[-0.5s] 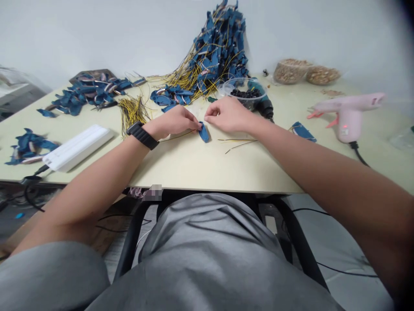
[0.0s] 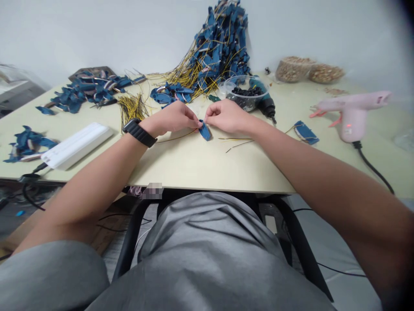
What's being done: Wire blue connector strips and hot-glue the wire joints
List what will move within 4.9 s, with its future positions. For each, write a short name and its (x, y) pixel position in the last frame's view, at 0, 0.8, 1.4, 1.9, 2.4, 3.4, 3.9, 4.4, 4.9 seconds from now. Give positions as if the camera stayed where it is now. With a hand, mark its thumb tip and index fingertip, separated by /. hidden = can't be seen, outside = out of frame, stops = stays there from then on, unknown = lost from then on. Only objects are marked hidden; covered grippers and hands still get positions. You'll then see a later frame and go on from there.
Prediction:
left hand: (203, 127)/(194, 130) (211, 141)/(205, 125) (214, 140)/(208, 121) stops
right hand: (208, 122)/(206, 125) (208, 121)/(206, 122) (214, 120)/(213, 121) (213, 121)/(213, 121) (214, 119)/(210, 119) (216, 120)/(213, 122) stops

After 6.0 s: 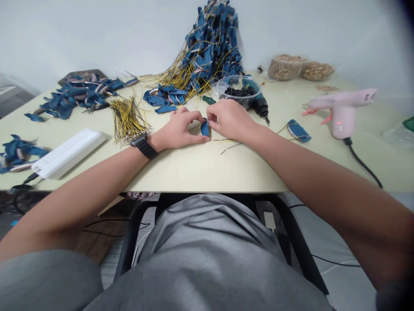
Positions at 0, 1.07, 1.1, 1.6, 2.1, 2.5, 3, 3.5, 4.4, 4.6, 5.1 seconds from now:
left hand: (209, 142)/(202, 127) (211, 146)/(207, 133) (211, 147)/(207, 133) (209, 146)/(206, 130) (211, 145)/(205, 122) (209, 144)/(204, 128) (210, 144)/(204, 128) (210, 144)/(204, 128) (210, 145)/(206, 120) (211, 146)/(206, 119) (210, 146)/(207, 123)

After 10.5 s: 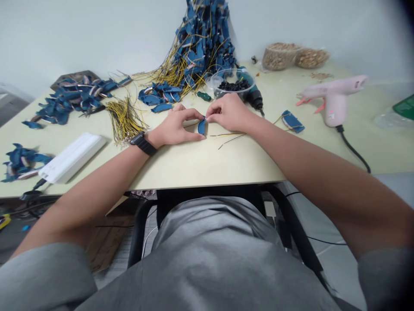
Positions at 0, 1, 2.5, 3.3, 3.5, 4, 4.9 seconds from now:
blue connector strip with yellow and black wires: (202, 126) (201, 127) (199, 114) (199, 114) (199, 114) (198, 110) (197, 106)
left hand: (205, 141)/(202, 123) (204, 144)/(202, 120) (199, 115)/(193, 110) (197, 117)/(191, 115) (198, 114)/(190, 122) (198, 112)/(195, 122) (199, 102)/(196, 116)
right hand: (207, 120)/(204, 121) (204, 123)/(202, 119) (201, 115)/(194, 113) (204, 113)/(193, 111) (204, 111)/(192, 110) (202, 108)/(191, 108) (202, 107)/(189, 102)

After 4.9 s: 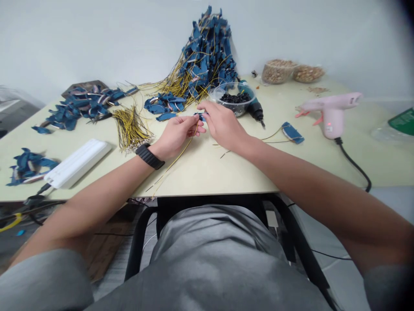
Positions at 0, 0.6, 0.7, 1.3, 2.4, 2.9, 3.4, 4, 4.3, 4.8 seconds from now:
left hand: (203, 113)/(200, 125) (212, 109)/(200, 128) (213, 109)/(200, 129) (208, 111)/(198, 129) (205, 116)/(199, 107) (206, 118)/(200, 108) (206, 119)/(196, 107) (201, 116)/(191, 108) (200, 116)/(191, 110) (204, 125)/(197, 116)
right hand: (205, 117)/(193, 112) (203, 112)/(192, 112) (201, 112)/(192, 111) (203, 112)/(190, 111) (197, 104)/(207, 101) (195, 106)/(211, 103) (198, 111)/(207, 104) (277, 112)/(271, 106) (347, 141)/(365, 141) (316, 127)/(317, 124)

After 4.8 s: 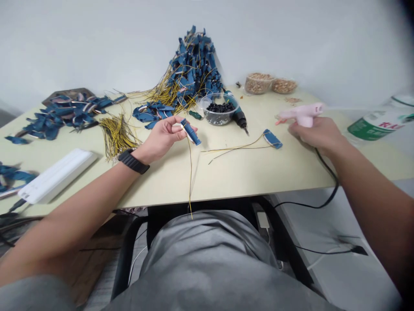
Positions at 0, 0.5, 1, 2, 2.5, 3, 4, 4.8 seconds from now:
blue connector strip with yellow and black wires: (191, 132) (190, 134) (191, 136) stops
pink hot glue gun: (303, 115) (257, 91) (226, 113) (223, 117) (224, 117) (224, 118) hidden (225, 120)
left hand: (191, 134)/(185, 125) (190, 134)/(186, 129) (192, 134)/(190, 133) (194, 141)/(194, 135) (195, 140)/(193, 137) (196, 139)/(192, 137) stops
right hand: (292, 134)/(293, 131) (240, 113)/(236, 113) (213, 130)/(217, 129) (213, 134)/(219, 134) (209, 136)/(224, 136) (213, 137)/(225, 136) unknown

